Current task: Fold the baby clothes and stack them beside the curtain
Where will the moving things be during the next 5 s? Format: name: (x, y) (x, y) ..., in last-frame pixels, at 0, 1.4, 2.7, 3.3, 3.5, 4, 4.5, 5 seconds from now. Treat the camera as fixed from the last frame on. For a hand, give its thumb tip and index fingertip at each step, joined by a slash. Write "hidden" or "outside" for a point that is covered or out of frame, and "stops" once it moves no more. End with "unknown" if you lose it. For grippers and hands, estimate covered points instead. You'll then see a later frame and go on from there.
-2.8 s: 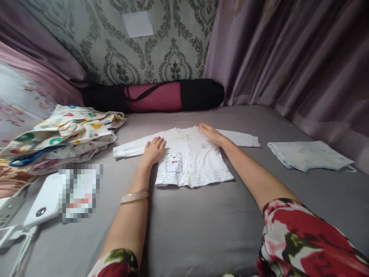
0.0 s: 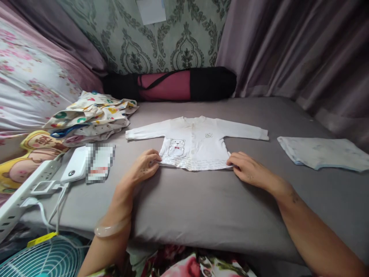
left hand: (156, 164)/(162, 163) (186, 167)/(188, 152) (191, 167)/(191, 168) (194, 172)/(197, 175) (186, 168)/(192, 170) (192, 169)/(196, 161) (189, 165)/(192, 166) (168, 153)/(167, 152)
right hand: (236, 167)/(227, 169) (208, 175)/(200, 160) (200, 150)/(200, 155) (196, 160)/(194, 162) (193, 169)/(192, 173) (197, 144)/(197, 133) (194, 168)/(190, 154) (192, 192)/(187, 172)

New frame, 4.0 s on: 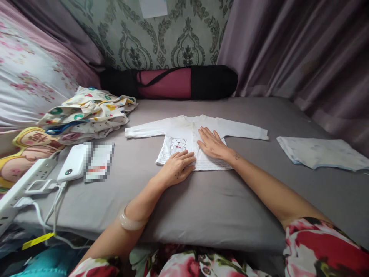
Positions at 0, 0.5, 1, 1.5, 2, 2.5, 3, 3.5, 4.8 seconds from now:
left hand: (194, 168)/(198, 161) (191, 165)/(194, 165) (169, 152)/(169, 151) (163, 154)/(161, 154) (157, 163)/(158, 165) (156, 161)/(153, 169) (150, 145)/(151, 148) (162, 145)/(165, 144) (178, 161)/(177, 148)
right hand: (199, 143)/(198, 132) (196, 167)/(191, 153) (195, 191)/(189, 171) (175, 137)/(178, 128) (171, 138)/(177, 130) (158, 152)/(164, 140) (142, 173)/(144, 157) (171, 154)/(170, 144) (198, 166)/(196, 150)

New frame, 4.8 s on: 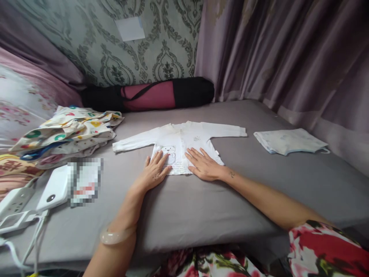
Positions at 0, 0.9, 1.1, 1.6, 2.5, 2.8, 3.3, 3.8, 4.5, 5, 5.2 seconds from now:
white long-sleeved baby shirt: (183, 145) (183, 145) (183, 145) (182, 147) (183, 149) (184, 149) (183, 149) (183, 149) (191, 144) (191, 146) (189, 146)
left hand: (170, 167)/(168, 155) (177, 170)/(180, 161) (177, 169)/(180, 161) (177, 166)/(180, 163) (190, 124)/(191, 122) (190, 122)/(190, 123) (188, 122)/(188, 121) (206, 131)/(205, 128) (212, 137)/(208, 123) (195, 126)/(191, 121) (177, 123)/(178, 126)
right hand: (189, 168)/(185, 154) (209, 171)/(206, 173) (216, 144)/(211, 145) (224, 126)/(219, 124) (239, 121)/(240, 121) (241, 115)/(241, 116) (239, 124)/(239, 126) (241, 119)/(239, 119) (215, 103)/(215, 104) (206, 109)/(208, 109) (195, 115)/(195, 115)

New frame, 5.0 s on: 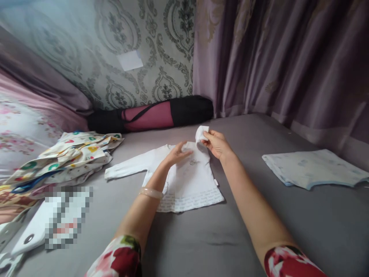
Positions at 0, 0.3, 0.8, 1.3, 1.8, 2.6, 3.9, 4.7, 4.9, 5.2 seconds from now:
white long-sleeved baby shirt: (183, 175) (179, 175) (180, 175) (178, 175) (179, 175) (179, 175) (173, 176) stops
left hand: (189, 150)/(186, 143) (170, 146)/(172, 149) (171, 149)/(171, 147) (166, 153)/(168, 144) (167, 154)/(170, 149) (166, 152)/(171, 147) (171, 157)/(167, 149) (171, 175)/(165, 165) stops
right hand: (200, 132)/(201, 132) (188, 139)/(188, 138) (199, 136)/(196, 136) (204, 140)/(201, 139) (197, 154)/(197, 145) (197, 153)/(197, 145) (195, 149)/(199, 142) (189, 151)/(195, 143) (189, 151)/(195, 143) (175, 153)/(178, 145)

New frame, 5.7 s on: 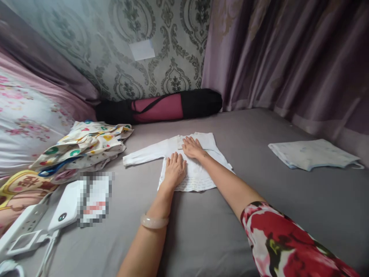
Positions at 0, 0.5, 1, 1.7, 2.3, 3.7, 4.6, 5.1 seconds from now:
left hand: (185, 162)/(181, 155) (172, 157)/(175, 153) (136, 157)/(131, 156) (131, 159)/(128, 162) (132, 149)/(130, 152) (170, 157)/(166, 141) (171, 159)/(173, 147) (176, 156)/(172, 147)
right hand: (183, 145)/(184, 139) (176, 145)/(178, 138) (172, 144)/(175, 138) (159, 150)/(163, 142) (143, 160)/(143, 153) (190, 136)/(188, 135) (203, 139)/(202, 137) (208, 137)/(205, 133)

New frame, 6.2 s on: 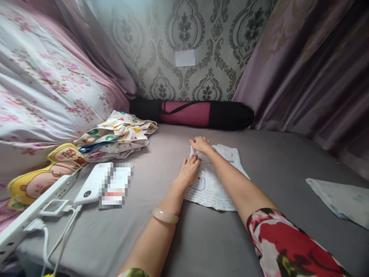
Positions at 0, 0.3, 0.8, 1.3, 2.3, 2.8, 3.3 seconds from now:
left hand: (197, 167)/(201, 161) (197, 167)/(200, 160) (198, 167)/(199, 160) (198, 167)/(197, 161) (197, 172)/(192, 151) (200, 169)/(198, 153) (202, 170)/(202, 156)
right hand: (190, 141)/(193, 143) (192, 141)/(192, 144) (195, 143)/(193, 143) (190, 149)/(191, 144) (189, 156)/(188, 146) (199, 152)/(198, 145) (200, 153)/(199, 146)

